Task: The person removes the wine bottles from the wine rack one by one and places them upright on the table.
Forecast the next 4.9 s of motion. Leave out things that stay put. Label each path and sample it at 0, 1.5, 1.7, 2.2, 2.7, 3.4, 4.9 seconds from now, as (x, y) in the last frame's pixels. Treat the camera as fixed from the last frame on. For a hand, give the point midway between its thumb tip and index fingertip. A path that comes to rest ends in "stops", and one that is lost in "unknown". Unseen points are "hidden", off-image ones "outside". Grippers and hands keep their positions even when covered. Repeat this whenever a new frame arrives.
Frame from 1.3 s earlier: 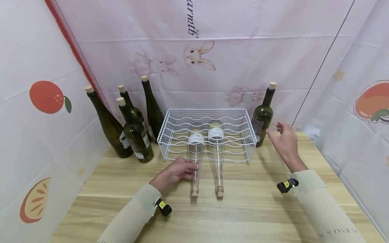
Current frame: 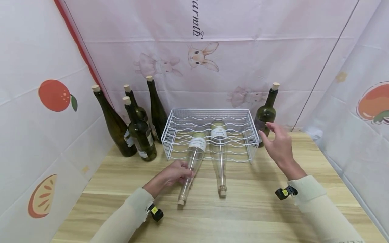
clear corked wine bottle: (194, 160) (186, 168) (184, 168) (179, 169) (178, 169) (179, 168) (194, 162)
left hand: (191, 173) (178, 180) (176, 180) (170, 178) (166, 176) (165, 172) (176, 162)
right hand: (261, 128) (238, 139) (235, 142) (228, 144) (223, 148) (214, 154) (206, 161)

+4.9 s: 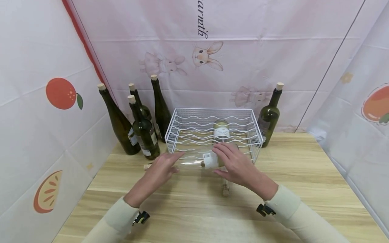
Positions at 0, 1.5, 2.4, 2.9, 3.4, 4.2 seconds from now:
clear corked wine bottle: (197, 161) (205, 159) (209, 159) (210, 159) (216, 155) (226, 151)
left hand: (179, 161) (188, 158) (191, 159) (190, 158) (192, 154) (195, 157)
right hand: (209, 160) (208, 158) (210, 160) (212, 159) (218, 157) (230, 152)

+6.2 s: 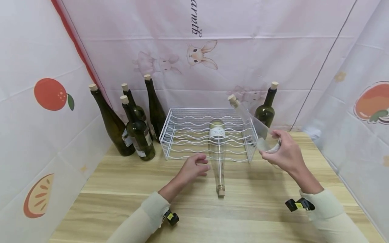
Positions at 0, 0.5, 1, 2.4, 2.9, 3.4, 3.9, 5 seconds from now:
clear corked wine bottle: (257, 130) (273, 130) (286, 126) (294, 121) stops
left hand: (205, 161) (206, 161) (210, 163) (217, 166) (219, 167) (220, 167) (219, 166) (220, 169)
right hand: (263, 142) (273, 137) (282, 134) (287, 128) stops

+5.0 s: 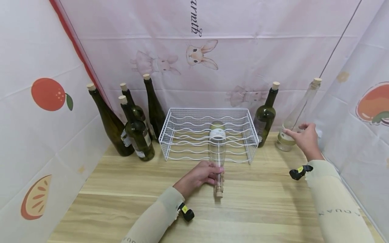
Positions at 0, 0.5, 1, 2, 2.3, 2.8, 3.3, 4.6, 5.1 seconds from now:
clear corked wine bottle: (218, 153) (217, 152) (216, 154) (214, 156) (213, 156) (212, 157) (210, 159) (205, 160) (203, 161)
left hand: (220, 170) (219, 170) (215, 171) (209, 174) (207, 174) (204, 175) (200, 176) (190, 170) (186, 169)
right hand: (291, 126) (291, 126) (291, 127) (294, 128) (295, 127) (295, 126) (291, 126) (261, 135) (251, 140)

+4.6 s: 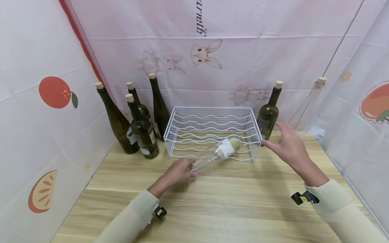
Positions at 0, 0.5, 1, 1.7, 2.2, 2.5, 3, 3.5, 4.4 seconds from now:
clear corked wine bottle: (208, 158) (207, 159) (208, 160) (208, 161) (209, 162) (209, 163) (210, 163) (211, 164) (214, 165)
right hand: (265, 133) (254, 138) (243, 145) (230, 154) (223, 160) (220, 162) stops

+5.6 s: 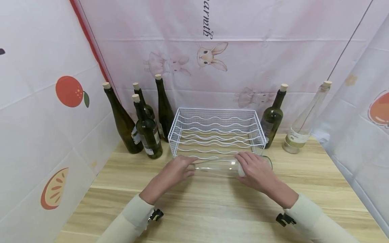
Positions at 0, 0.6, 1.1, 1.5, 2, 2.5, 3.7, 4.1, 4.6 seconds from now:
clear corked wine bottle: (227, 167) (235, 168) (243, 163) (250, 156) (260, 149) (270, 141) (285, 136) (288, 134) (289, 134)
left hand: (194, 166) (190, 163) (186, 157) (180, 149) (173, 142) (171, 136) (172, 130) stops
right hand: (233, 166) (242, 167) (250, 164) (258, 161) (267, 159) (273, 155) (280, 146) (281, 144) (282, 143)

